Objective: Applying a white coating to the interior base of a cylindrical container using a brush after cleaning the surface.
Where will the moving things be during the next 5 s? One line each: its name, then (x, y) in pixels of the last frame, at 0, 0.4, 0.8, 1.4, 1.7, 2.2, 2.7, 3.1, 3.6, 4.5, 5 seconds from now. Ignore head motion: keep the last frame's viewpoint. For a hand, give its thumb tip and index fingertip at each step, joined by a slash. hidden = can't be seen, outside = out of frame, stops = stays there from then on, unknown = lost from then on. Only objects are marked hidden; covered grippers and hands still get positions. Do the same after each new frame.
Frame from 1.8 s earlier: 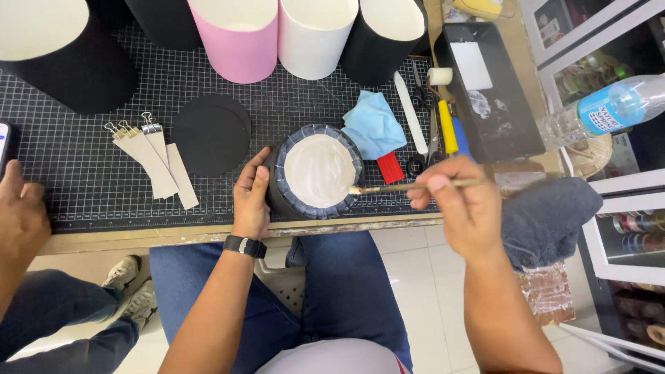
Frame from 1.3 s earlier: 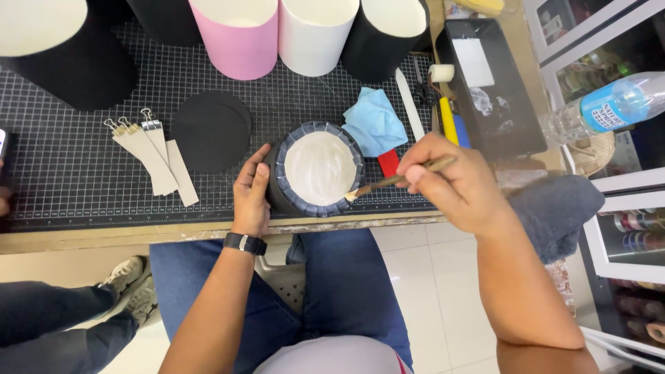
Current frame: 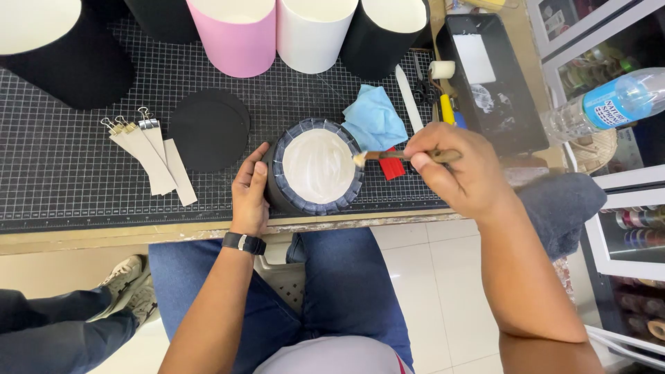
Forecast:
wooden-handled paintbrush: (406, 156) (408, 180) (413, 165) (402, 167) (396, 132) (398, 129) (394, 127) (377, 125) (400, 140) (341, 144) (361, 103)
right hand: (419, 149)/(408, 152) (421, 174)/(409, 177) (424, 155)/(413, 162) (412, 155)/(401, 167) (411, 128)/(400, 130) (409, 120)/(400, 123) (413, 122)/(399, 124) (393, 120)/(384, 125) (411, 127)/(404, 138) (351, 143)/(344, 146) (368, 84)/(369, 97)

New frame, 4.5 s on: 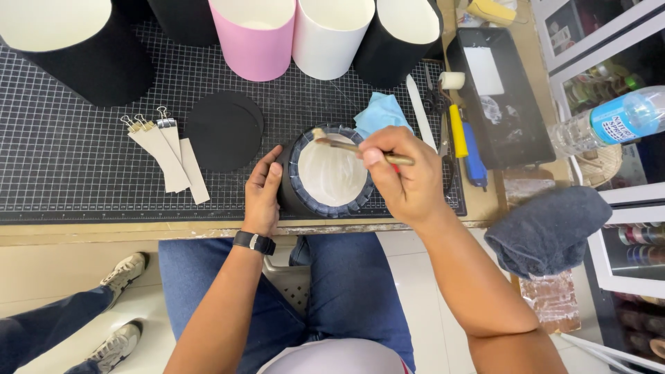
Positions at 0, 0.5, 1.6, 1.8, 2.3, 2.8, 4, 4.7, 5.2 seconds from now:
wooden-handled paintbrush: (363, 150) (385, 111) (341, 139) (341, 135) (361, 108) (380, 122) (361, 168) (357, 170) (341, 179)
right hand: (373, 149)/(365, 152) (393, 93)/(392, 106) (347, 128)/(341, 140) (352, 121)/(345, 132) (361, 91)/(367, 107) (391, 110)/(387, 117) (379, 184)/(368, 176) (369, 188)/(360, 181) (355, 195)/(344, 187)

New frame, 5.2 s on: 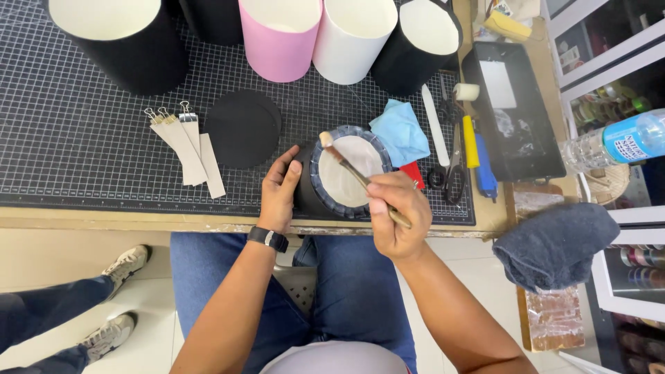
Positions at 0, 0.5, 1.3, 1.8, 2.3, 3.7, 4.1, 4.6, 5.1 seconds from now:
wooden-handled paintbrush: (365, 181) (363, 186) (383, 177) (383, 170) (396, 182) (423, 162) (401, 174) (395, 174) (426, 161)
right hand: (377, 197)/(367, 189) (378, 203)/(367, 194) (422, 171)/(402, 174) (416, 162)/(400, 166) (422, 156)/(408, 168) (430, 142)/(427, 156) (409, 150)/(403, 166) (407, 152)/(396, 168) (429, 143)/(428, 155)

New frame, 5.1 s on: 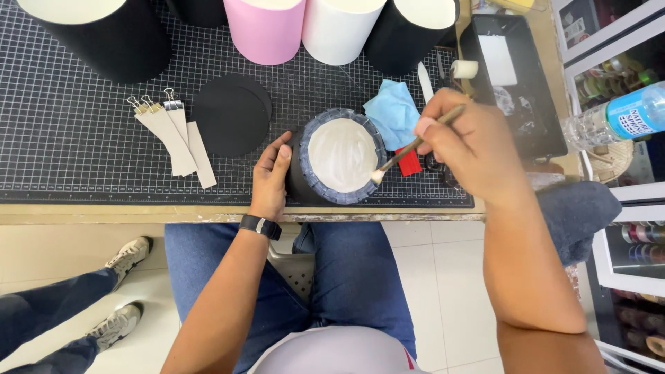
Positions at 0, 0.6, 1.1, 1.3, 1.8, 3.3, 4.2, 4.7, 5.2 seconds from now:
wooden-handled paintbrush: (418, 142) (421, 144) (427, 139) (412, 170) (423, 157) (398, 132) (385, 135) (364, 156) (361, 165)
right hand: (421, 123)/(419, 135) (424, 132)/(422, 140) (430, 127)/(427, 137) (414, 164)/(411, 172) (428, 144)/(423, 156) (414, 132)/(400, 138) (405, 146)/(389, 140) (386, 172)/(369, 166) (386, 177)/(370, 173)

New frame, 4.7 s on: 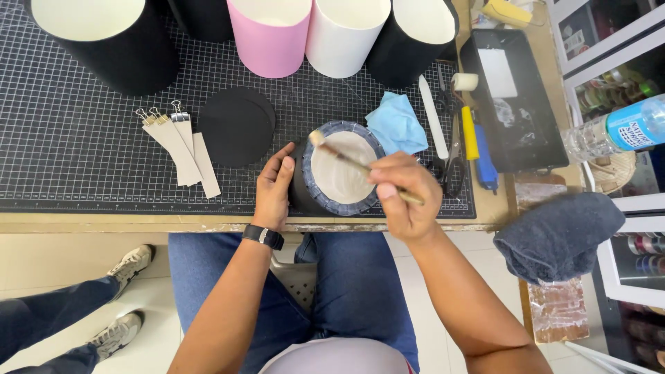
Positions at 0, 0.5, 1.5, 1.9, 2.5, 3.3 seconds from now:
wooden-handled paintbrush: (366, 169) (363, 178) (411, 167) (412, 184) (419, 163) (400, 192)
right hand: (387, 185)/(370, 179) (387, 190)/(371, 186) (434, 169)/(417, 168) (434, 185)/(417, 187) (441, 162)/(426, 162) (415, 181)/(407, 189)

